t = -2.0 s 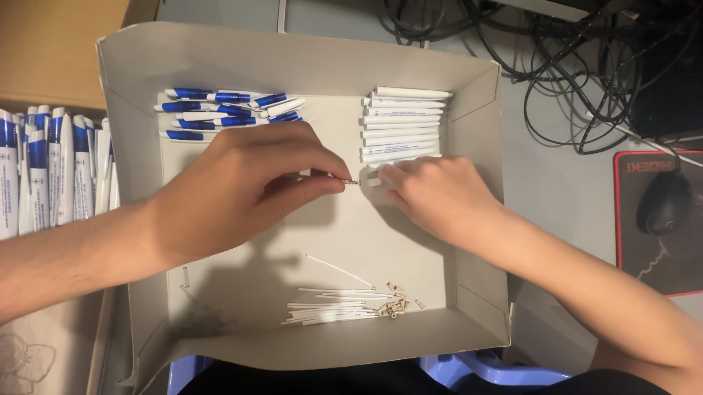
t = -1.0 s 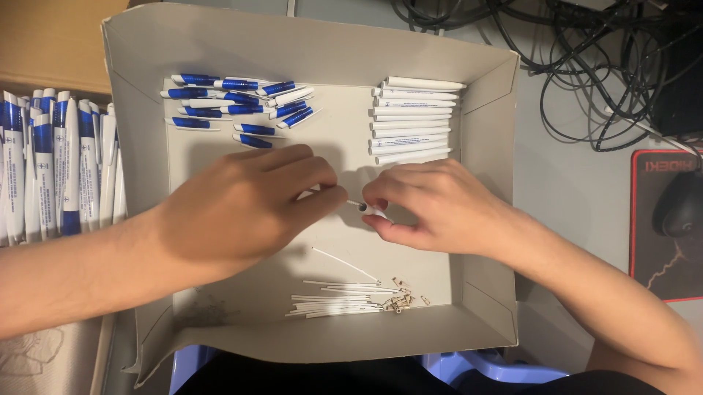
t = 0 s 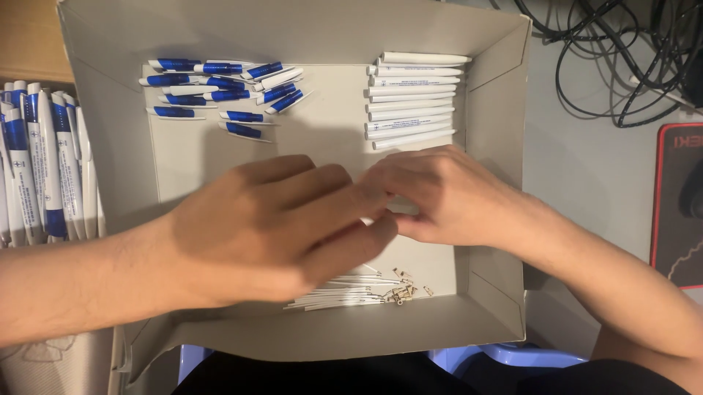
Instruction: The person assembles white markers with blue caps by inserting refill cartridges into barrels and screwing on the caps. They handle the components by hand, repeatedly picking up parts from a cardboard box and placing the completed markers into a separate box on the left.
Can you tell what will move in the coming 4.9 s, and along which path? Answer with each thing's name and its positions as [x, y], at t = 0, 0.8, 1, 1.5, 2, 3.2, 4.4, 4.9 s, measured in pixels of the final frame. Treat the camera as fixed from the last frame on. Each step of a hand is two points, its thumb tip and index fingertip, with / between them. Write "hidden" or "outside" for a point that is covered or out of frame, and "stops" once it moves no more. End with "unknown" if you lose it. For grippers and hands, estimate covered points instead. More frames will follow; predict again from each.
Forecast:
white marker barrel: [364, 193] [362, 192] [361, 194] [360, 194] hidden [357, 210] stops
blue marker cap: [244, 131] [244, 131] [244, 131] [244, 131] [244, 131] [244, 131] [258, 142] hidden
left hand: [363, 204]/[370, 225] [359, 264]/[388, 276] [356, 262]/[384, 278] [385, 262]/[388, 292] [362, 212]/[369, 207] [352, 211]/[360, 204] [234, 153]/[257, 160] [296, 200]/[325, 207]
right hand: [384, 205]/[363, 192] [370, 187]/[362, 194] [372, 187]/[367, 198] [372, 188]/[374, 198] [368, 201]/[365, 201] [370, 209]/[362, 205] [359, 213]/[345, 203] [360, 211]/[339, 198]

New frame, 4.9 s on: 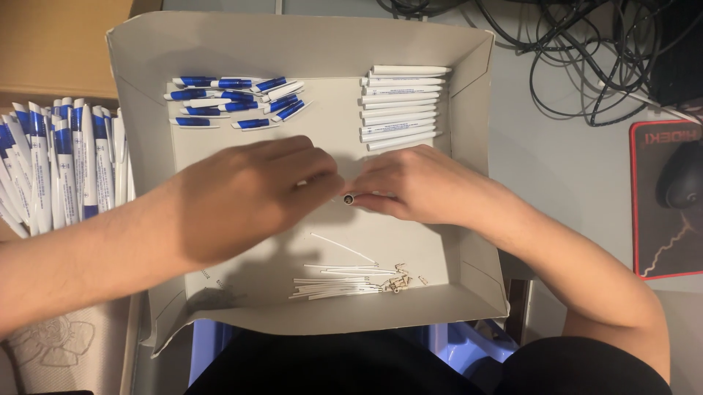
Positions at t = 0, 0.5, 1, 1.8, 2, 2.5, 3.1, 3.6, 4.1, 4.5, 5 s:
white marker barrel: [350, 200] hidden hidden [347, 184] [348, 190] [348, 197] [350, 191] [356, 205] stops
blue marker cap: hidden hidden hidden [304, 186] [315, 191] [306, 191] [293, 191] [282, 212] stops
left hand: [301, 188]/[325, 192] [305, 183]/[312, 216] [321, 192]/[335, 200] [311, 200]/[315, 181] [308, 196]/[313, 184] [301, 207]/[319, 184] [306, 200]/[321, 191] [279, 227]/[307, 200] [282, 224]/[289, 200] stops
right hand: [357, 202]/[339, 192] [355, 199]/[362, 201] [352, 200]/[362, 199] [364, 186]/[364, 183] [369, 190]/[377, 198] [368, 202]/[378, 214] [359, 210]/[352, 172] [399, 208]/[382, 191] [397, 206]/[382, 196] [395, 209]/[391, 193] [404, 201]/[399, 205]

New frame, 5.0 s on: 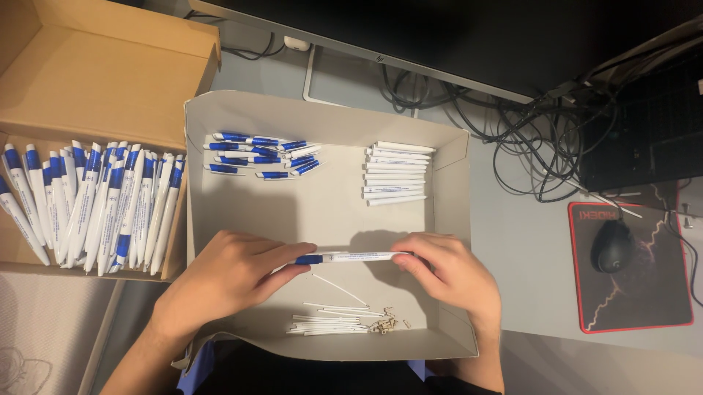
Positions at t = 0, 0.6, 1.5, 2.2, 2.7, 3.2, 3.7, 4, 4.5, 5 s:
right hand: [400, 255]/[395, 258] [398, 259]/[387, 256] [396, 258]/[385, 261] [391, 265]/[386, 270] [394, 263]/[381, 264] [393, 267]/[382, 258] [393, 264]/[386, 269] [396, 265]/[385, 260] [396, 266]/[403, 282] [393, 270]/[387, 274]

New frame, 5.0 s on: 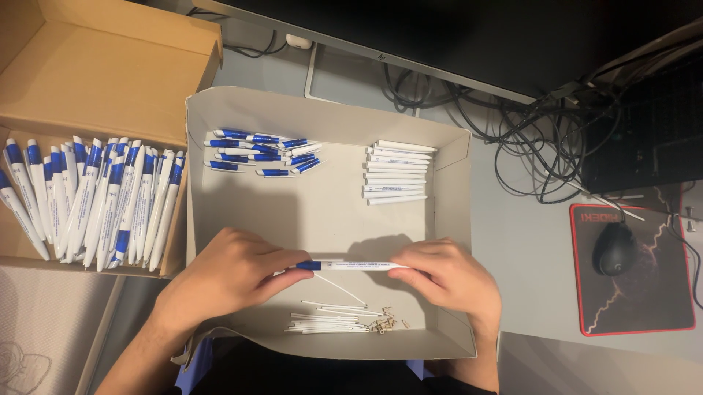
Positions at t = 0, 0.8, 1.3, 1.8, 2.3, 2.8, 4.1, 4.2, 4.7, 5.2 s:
white marker barrel: [362, 266] [279, 278] [95, 202] [136, 218] stops
blue marker cap: [309, 266] [227, 257] [24, 166] [96, 173] [97, 186] stops
thin white refill cartridge: [339, 289] [339, 289] [339, 289] [339, 289] [339, 289] [338, 287] [366, 243] stops
left hand: [304, 271]/[312, 262] [232, 263]/[236, 248] [21, 157]/[36, 193] [103, 169]/[89, 149] [186, 244]/[197, 250] [199, 280]/[215, 295] [215, 291]/[229, 304] [215, 290]/[228, 306] [239, 295]/[246, 305] [244, 290]/[237, 300]
right hand: [393, 269]/[387, 274] [381, 285]/[384, 274] [379, 289]/[398, 284] [377, 287]/[398, 283] [375, 295]/[357, 298] [387, 293]/[356, 300] [383, 270]/[392, 266] [386, 268]/[395, 267] [392, 268]/[394, 261] [393, 261]/[393, 253]

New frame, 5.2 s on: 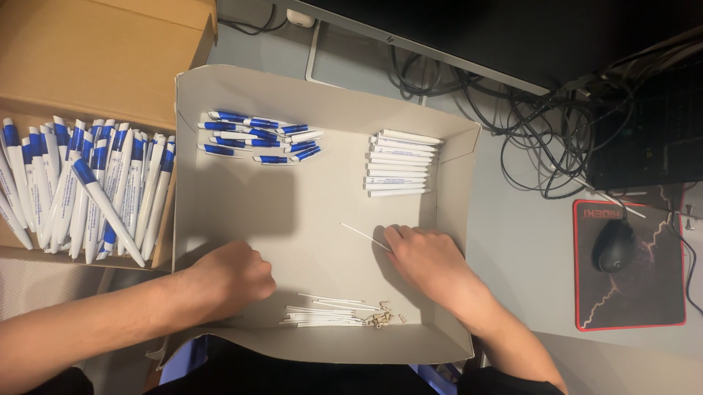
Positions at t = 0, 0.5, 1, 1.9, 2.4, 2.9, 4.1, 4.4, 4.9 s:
thin white refill cartridge: [370, 238] [372, 238] [370, 244] [371, 239] [365, 238] [377, 233] [403, 269] stops
small metal spring: hidden hidden hidden hidden [324, 227] [329, 233] [360, 266] stops
left hand: [241, 280]/[234, 290] [209, 250]/[223, 251] [205, 268]/[207, 276] [261, 231]/[260, 243] [304, 227]/[316, 233] [313, 233]/[322, 230] [350, 264]/[346, 265] stops
right hand: [394, 254]/[395, 245] [398, 253]/[398, 249] [394, 263]/[399, 264] [389, 260]/[396, 267] [388, 253]/[389, 253] [391, 247]/[391, 249] [381, 261]/[370, 269] stops

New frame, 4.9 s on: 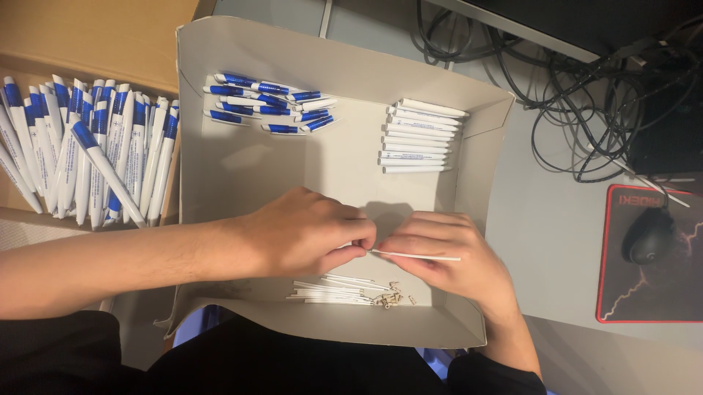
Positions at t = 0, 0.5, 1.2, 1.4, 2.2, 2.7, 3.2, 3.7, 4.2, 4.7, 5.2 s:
thin white refill cartridge: [416, 256] [413, 256] [428, 250] [422, 253] [422, 278] [414, 264] [382, 229] [401, 241] [409, 244] [412, 246] [417, 244]
small metal spring: [370, 250] [369, 252] [376, 244] [373, 246] [374, 247] [371, 240] [369, 220] [375, 239] [380, 241] [381, 244] [387, 241]
left hand: [357, 247]/[356, 249] [356, 244]/[353, 246] [358, 241]/[358, 244] [359, 241]/[358, 244] [362, 245]/[365, 245] [358, 235]/[362, 236] [358, 220]/[367, 220] [389, 203]/[388, 173] [377, 126]/[371, 119] [371, 118]/[363, 122] [398, 133]/[412, 115]
right hand: [389, 243]/[378, 252] [388, 243]/[378, 255] [395, 242]/[386, 250] [393, 243]/[383, 252] [387, 260]/[383, 255] [406, 251]/[382, 246] [403, 237]/[385, 244] [397, 240]/[391, 240] [400, 243]/[395, 242] [404, 243]/[400, 242] [408, 242]/[407, 242]

